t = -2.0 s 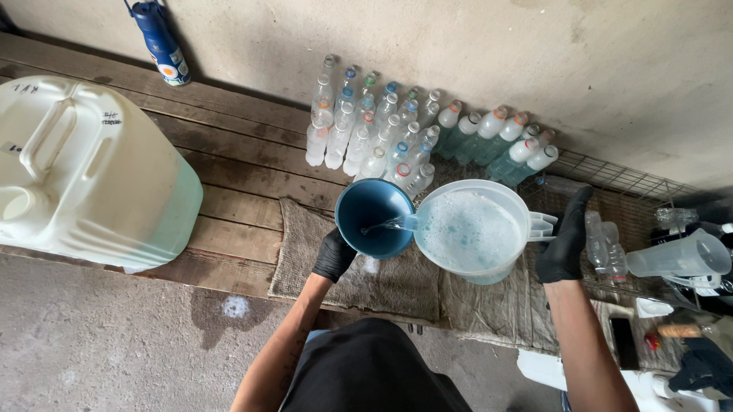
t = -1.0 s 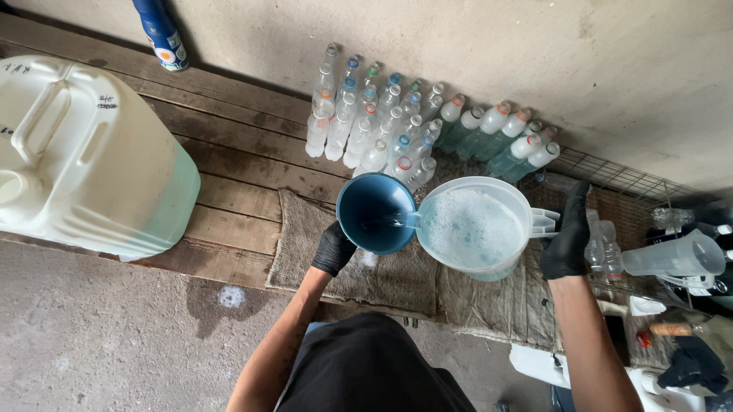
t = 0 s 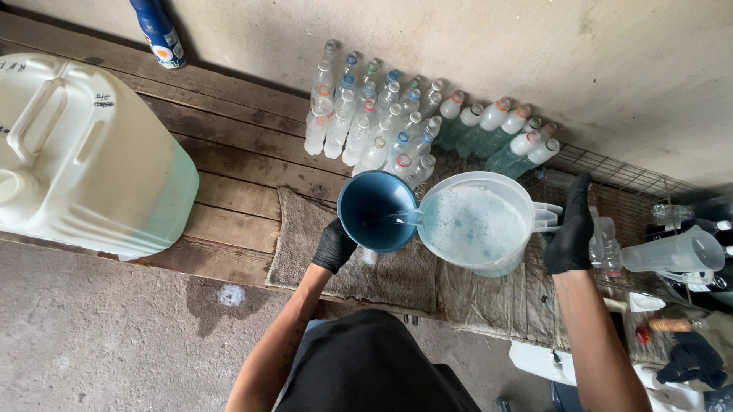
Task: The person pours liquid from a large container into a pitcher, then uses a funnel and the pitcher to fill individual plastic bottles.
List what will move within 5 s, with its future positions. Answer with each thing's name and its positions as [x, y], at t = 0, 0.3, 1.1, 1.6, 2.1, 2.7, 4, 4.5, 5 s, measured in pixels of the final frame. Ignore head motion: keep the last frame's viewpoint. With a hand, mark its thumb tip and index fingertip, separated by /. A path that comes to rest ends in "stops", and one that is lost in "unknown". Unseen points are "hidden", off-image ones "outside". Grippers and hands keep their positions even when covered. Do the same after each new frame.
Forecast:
blue funnel: [378, 211] [376, 210] [374, 207] [372, 207] [373, 208] [361, 208] [361, 216] [433, 245] [465, 292]
translucent plastic pitcher: [476, 222] [476, 221] [473, 217] [473, 217] [472, 217] [471, 236] [410, 267] stops
clear plastic bottle: hidden hidden hidden hidden hidden hidden hidden [375, 227] [450, 195]
left hand: [359, 230]/[360, 226] [358, 229]/[358, 225] [356, 226]/[357, 221] [358, 225]/[359, 220] [358, 229]/[359, 222] [350, 227]/[349, 219] [346, 237]/[346, 226] [371, 231]/[373, 216] [457, 190]/[461, 174]
right hand: [584, 164]/[559, 185] [578, 167]/[556, 190] [574, 162]/[552, 186] [573, 161]/[551, 187] [574, 163]/[549, 186] [580, 230]/[537, 238] [441, 232]/[443, 216] [463, 259]/[460, 250] [484, 313]/[470, 317]

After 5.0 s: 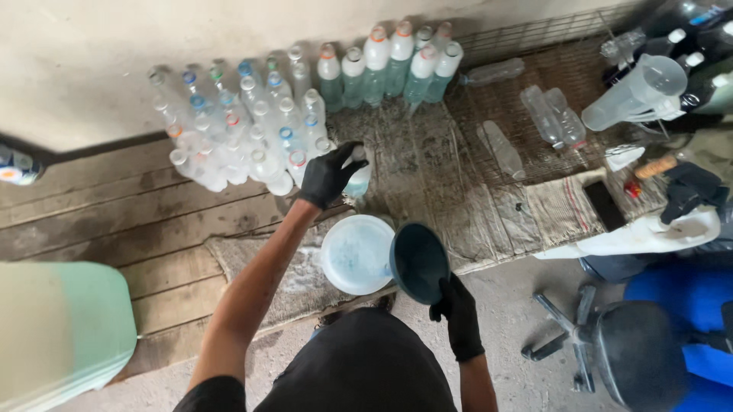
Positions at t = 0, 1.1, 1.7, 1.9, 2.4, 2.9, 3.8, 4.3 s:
blue funnel: [418, 264] [427, 271] [378, 240] [351, 225] [303, 237] [282, 249] [287, 241] [299, 240]
translucent plastic pitcher: [360, 254] [360, 254] [360, 254] [360, 254] [360, 254] [372, 248] [388, 240] [367, 224]
clear plastic bottle: [357, 174] [409, 76] [398, 84] stops
clear bottle with white neck ring: [270, 173] [270, 173] [269, 188] [275, 224] hidden hidden hidden hidden
left hand: [365, 163]/[361, 143] [413, 94]/[405, 73] [273, 192]/[257, 179] [286, 225]/[268, 216] [297, 259]/[287, 251] [282, 268]/[274, 252] [280, 259]/[280, 248] [291, 261]/[289, 250]
right hand: [443, 278]/[433, 286] [449, 280]/[438, 284] [407, 250]/[402, 243] [383, 241]/[375, 232] [355, 251]/[344, 235] [432, 229]/[410, 229] [479, 199]/[443, 218] [439, 139]/[424, 137]

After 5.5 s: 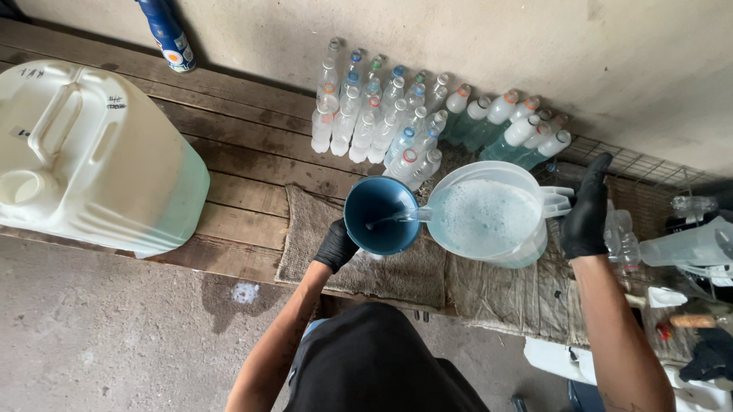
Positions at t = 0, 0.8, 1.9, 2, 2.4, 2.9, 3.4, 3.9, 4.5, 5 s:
blue funnel: [383, 215] [379, 215] [375, 214] [375, 214] [376, 214] [374, 214] [375, 215] [375, 213] [371, 217] [361, 216]
translucent plastic pitcher: [488, 214] [488, 213] [489, 211] [489, 212] [487, 212] [487, 212] [488, 213] [486, 213] [473, 225] [433, 258]
left hand: [363, 230]/[366, 229] [362, 229]/[364, 229] [359, 228]/[361, 231] [361, 228]/[363, 227] [361, 229]/[363, 228] [360, 229]/[362, 231] [361, 229]/[362, 229] [361, 229]/[363, 229] [359, 234]/[359, 225] [352, 233]/[352, 215]
right hand: [605, 163]/[583, 153] [599, 162]/[597, 148] [590, 149]/[555, 167] [589, 148]/[548, 172] [582, 147]/[554, 181] [578, 149]/[548, 180] [580, 145]/[555, 188] [579, 146]/[563, 193] [581, 212]/[562, 196] [507, 265]/[474, 267]

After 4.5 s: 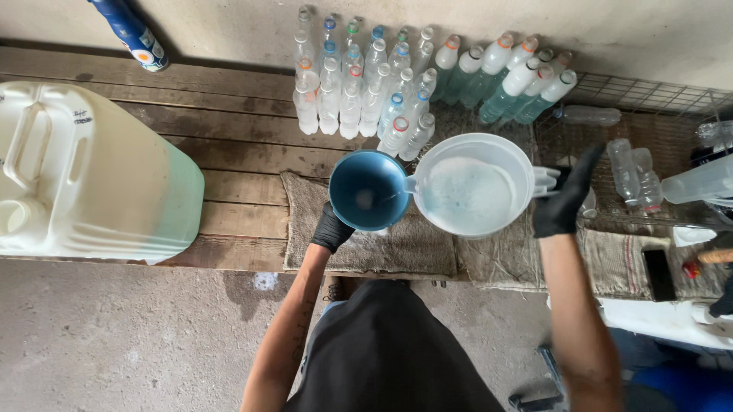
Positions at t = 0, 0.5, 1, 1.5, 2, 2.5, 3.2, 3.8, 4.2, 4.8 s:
blue funnel: [369, 190] [357, 191] [353, 198] [351, 193] [349, 194] [419, 199] [475, 263] [470, 260] [469, 242] [451, 192]
translucent plastic pitcher: [473, 184] [437, 223] [442, 226] stops
clear bottle with white neck ring: hidden hidden hidden hidden hidden hidden [486, 119] [484, 94] [489, 88] [489, 88]
clear bottle with red neck ring: [394, 136] [394, 136] [394, 136] [394, 136] [394, 136] [394, 136] [394, 136] [393, 142] [392, 145] [384, 158]
left hand: [358, 209]/[357, 200] [350, 210]/[349, 191] [333, 206]/[335, 185] [334, 206]/[337, 188] [326, 204]/[328, 189] [369, 203]/[369, 192] [498, 107]/[492, 95] [492, 82]/[486, 58] [431, 135]/[431, 127] [397, 159]/[390, 142]
right hand: [589, 155]/[568, 139] [514, 221]/[480, 227] [480, 208]/[479, 204] [427, 216]/[430, 204] [420, 194]/[425, 169] [449, 214]/[443, 211] [499, 281]/[488, 289] [495, 278]/[485, 284] [490, 260]/[481, 269] [473, 214]/[458, 223]

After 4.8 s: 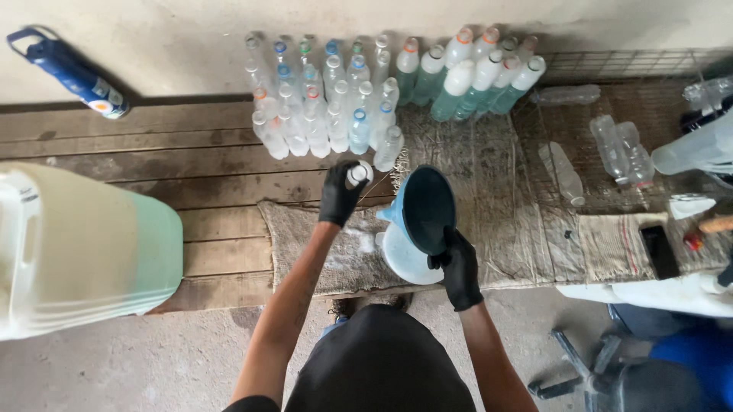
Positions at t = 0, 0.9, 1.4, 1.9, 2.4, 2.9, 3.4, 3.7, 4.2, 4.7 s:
blue funnel: [423, 211] [337, 226] [338, 217] [356, 214] [356, 216] [354, 212] stops
translucent plastic pitcher: [412, 254] [425, 240] [439, 231] [444, 206] [444, 200] [445, 197] [444, 200] [444, 203] [445, 203] [446, 198]
left hand: [368, 180]/[358, 164] [328, 233]/[331, 217] [338, 228]/[334, 222] [350, 231]/[344, 226] stops
right hand: [448, 231]/[434, 242] [487, 233]/[467, 234] [510, 197]/[503, 202] [507, 177]/[507, 137] [510, 163]/[497, 123] [513, 158]/[502, 115] [510, 155]/[497, 114] [506, 151]/[493, 115] [503, 150]/[491, 115] [512, 151]/[503, 114]

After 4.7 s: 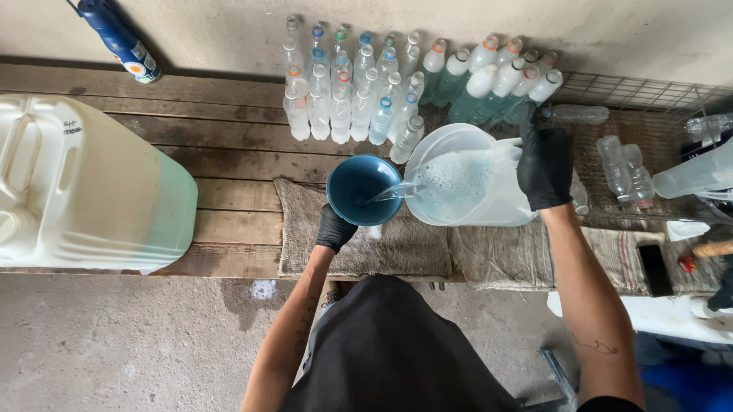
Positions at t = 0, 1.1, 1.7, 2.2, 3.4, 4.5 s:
blue funnel: [365, 190] [357, 193] [357, 203] [480, 246] [469, 255] [360, 205]
translucent plastic pitcher: [464, 177] [432, 232] [439, 226] stops
clear bottle with red neck ring: hidden hidden hidden [429, 166] [449, 97] [449, 97]
left hand: [357, 211]/[357, 205] [358, 204]/[353, 200] [352, 217]/[349, 206] [438, 167]/[438, 145] [426, 144]/[428, 124] [352, 222]/[349, 213]
right hand: [530, 141]/[525, 103] [495, 216]/[473, 228] [388, 200]/[390, 202] [505, 260]/[491, 266] [498, 268]/[485, 263] [504, 225]/[489, 215]

